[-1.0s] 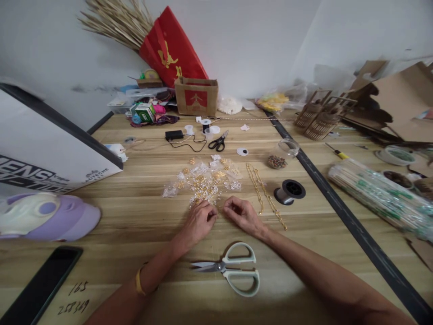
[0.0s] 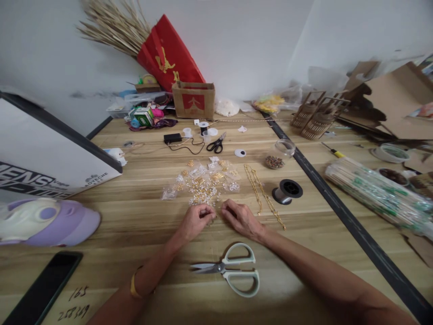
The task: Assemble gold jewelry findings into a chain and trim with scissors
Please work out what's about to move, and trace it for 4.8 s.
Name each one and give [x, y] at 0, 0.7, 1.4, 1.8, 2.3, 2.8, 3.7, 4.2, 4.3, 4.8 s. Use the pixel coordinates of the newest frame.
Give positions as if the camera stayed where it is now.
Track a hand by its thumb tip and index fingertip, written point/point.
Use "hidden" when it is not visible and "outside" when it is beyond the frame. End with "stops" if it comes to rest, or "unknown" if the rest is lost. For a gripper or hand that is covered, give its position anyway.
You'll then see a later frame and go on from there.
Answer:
thin wire strand with small gold findings: [219, 214] [217, 214] [219, 215] [219, 216] [218, 216] [215, 216] [214, 217] stops
right hand: [224, 212]/[224, 215] [222, 213]/[223, 216] [223, 211]/[225, 214] [223, 211]/[224, 214] [221, 215]/[222, 216] [220, 218]/[220, 219] [221, 222]/[217, 225] [220, 227]/[217, 214] [221, 224]/[216, 215] [218, 226]/[216, 223]

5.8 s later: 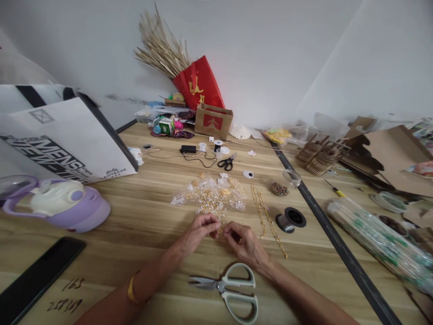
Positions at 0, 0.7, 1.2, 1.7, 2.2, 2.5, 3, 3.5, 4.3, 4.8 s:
left hand: [222, 226]/[219, 229] [226, 231]/[221, 232] [227, 233]/[221, 235] [225, 232]/[218, 234] [223, 234]/[219, 235] [226, 234]/[220, 235] [227, 237]/[219, 238] [226, 236]/[221, 238] [225, 232]/[224, 233] [227, 239]/[224, 230]
right hand: [225, 235]/[225, 240] [226, 234]/[226, 239] [224, 236]/[227, 241] [224, 242]/[219, 231] [223, 237]/[222, 239] [225, 233]/[224, 229] [223, 234]/[222, 233] [225, 233]/[221, 236] [225, 231]/[223, 234] [226, 228]/[225, 233]

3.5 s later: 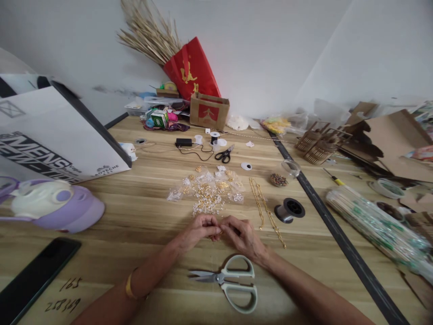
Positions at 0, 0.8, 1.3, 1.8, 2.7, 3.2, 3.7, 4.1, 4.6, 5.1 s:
left hand: [224, 231]/[219, 233] [223, 226]/[221, 228] [225, 234]/[222, 225] [219, 228]/[220, 226] [224, 225]/[224, 225] [224, 229]/[220, 232] [222, 226]/[218, 228] [224, 228]/[222, 229] [219, 219]/[216, 223] [220, 226]/[216, 229]

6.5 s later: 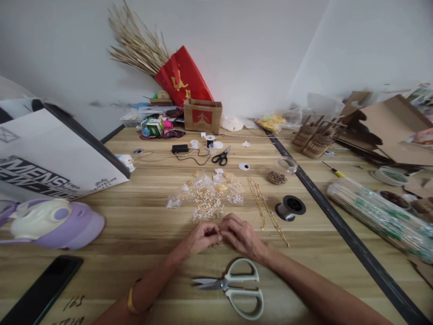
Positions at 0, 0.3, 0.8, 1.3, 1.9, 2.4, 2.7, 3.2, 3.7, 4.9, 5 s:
left hand: [225, 238]/[218, 242] [224, 231]/[217, 236] [223, 230]/[216, 234] [222, 233]/[218, 237] [223, 231]/[218, 236] [224, 230]/[219, 236] [223, 234]/[218, 236] [225, 236]/[219, 238] [216, 221]/[212, 224] [225, 235]/[218, 238] [225, 236]/[219, 238]
right hand: [224, 234]/[220, 233] [233, 228]/[229, 223] [225, 230]/[220, 230] [224, 232]/[222, 234] [223, 230]/[224, 235] [223, 231]/[224, 236] [223, 230]/[225, 235] [222, 231]/[224, 235] [224, 255]/[225, 261] [224, 231]/[220, 228] [224, 231]/[222, 235]

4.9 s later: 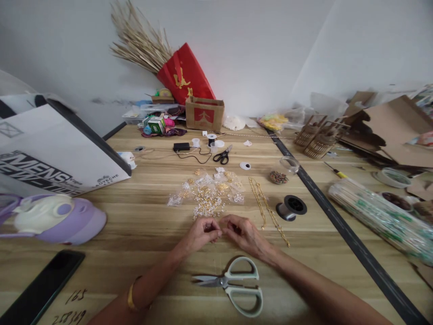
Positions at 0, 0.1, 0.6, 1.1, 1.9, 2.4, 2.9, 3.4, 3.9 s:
left hand: [226, 233]/[219, 236] [226, 234]/[220, 236] [225, 233]/[221, 237] [223, 234]/[219, 239] [224, 242]/[224, 245] [224, 228]/[221, 235] [224, 227]/[222, 235] [223, 227]/[222, 234] [226, 230]/[222, 234]
right hand: [225, 229]/[221, 227] [224, 229]/[223, 233] [224, 229]/[225, 234] [230, 231]/[228, 235] [227, 232]/[224, 232] [229, 226]/[224, 229] [227, 227]/[225, 231] [225, 232]/[224, 236] [230, 227]/[223, 223]

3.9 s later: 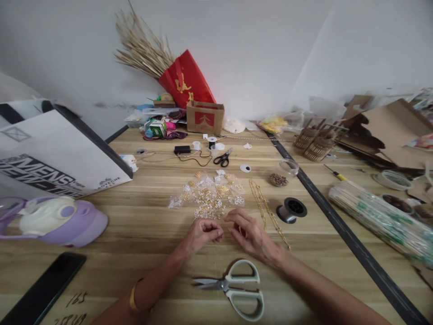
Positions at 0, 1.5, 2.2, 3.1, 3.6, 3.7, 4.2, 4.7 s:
right hand: [231, 229]/[223, 225] [224, 233]/[224, 232] [226, 231]/[226, 233] [226, 229]/[226, 231] [226, 233]/[224, 232] [226, 231]/[225, 232] [226, 229]/[227, 232] [226, 231]/[228, 234]

